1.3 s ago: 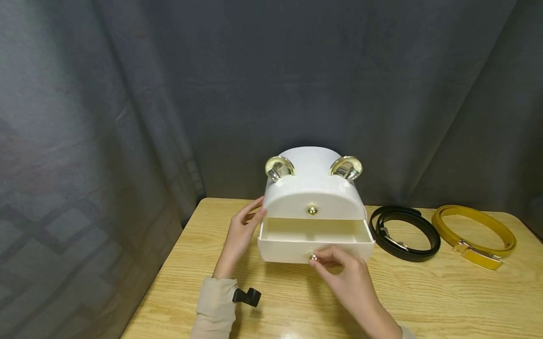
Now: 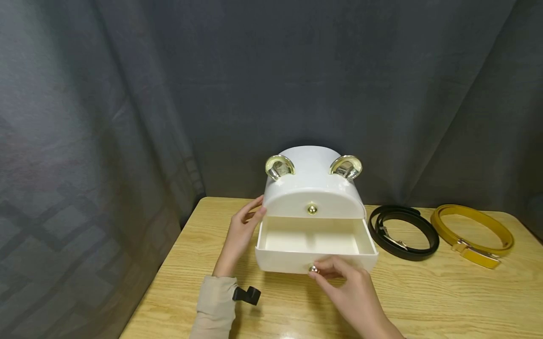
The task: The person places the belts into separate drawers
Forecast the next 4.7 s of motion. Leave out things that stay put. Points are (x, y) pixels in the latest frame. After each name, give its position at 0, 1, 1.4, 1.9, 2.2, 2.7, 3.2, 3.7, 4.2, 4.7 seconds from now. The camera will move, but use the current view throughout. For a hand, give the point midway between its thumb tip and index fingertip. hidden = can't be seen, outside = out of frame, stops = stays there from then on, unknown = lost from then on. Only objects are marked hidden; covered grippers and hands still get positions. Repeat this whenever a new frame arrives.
right hand: (315, 277) (315, 287) (316, 289) (316, 293) unknown

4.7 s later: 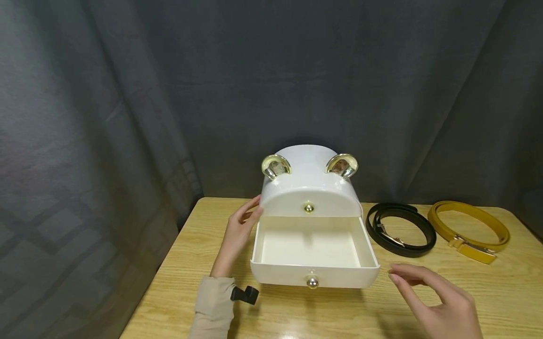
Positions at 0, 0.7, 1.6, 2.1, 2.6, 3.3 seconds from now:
right hand: (399, 278) (411, 258) (403, 248) (401, 242) (400, 237) (397, 233)

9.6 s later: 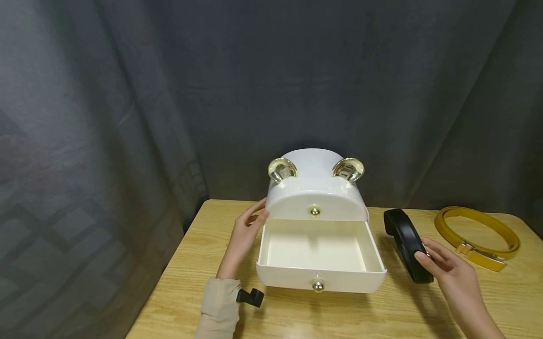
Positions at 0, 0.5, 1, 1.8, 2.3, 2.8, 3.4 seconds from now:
right hand: (426, 245) (433, 252) (430, 256) (441, 265) (446, 268) (447, 272) (437, 269)

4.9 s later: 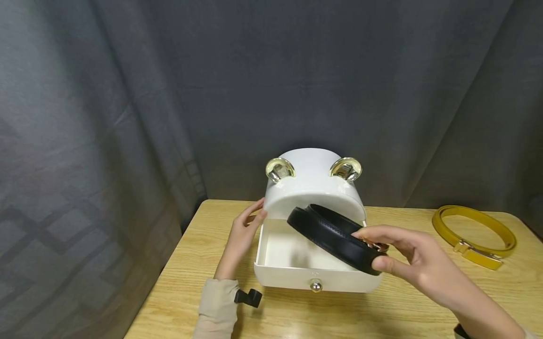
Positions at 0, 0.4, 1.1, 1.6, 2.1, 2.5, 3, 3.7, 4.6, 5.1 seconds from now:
coiled black belt: hidden (328, 242) (318, 250) (316, 246) (316, 244) (315, 240) (313, 237) (310, 240) stops

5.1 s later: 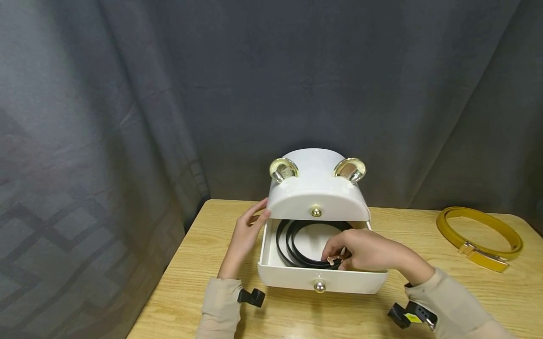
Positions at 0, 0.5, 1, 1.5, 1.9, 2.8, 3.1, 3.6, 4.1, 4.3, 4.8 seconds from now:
right hand: (337, 269) (337, 269) (330, 258) (331, 244) (335, 244) (342, 272) (343, 282) (339, 292) (337, 294) (337, 296) (331, 299)

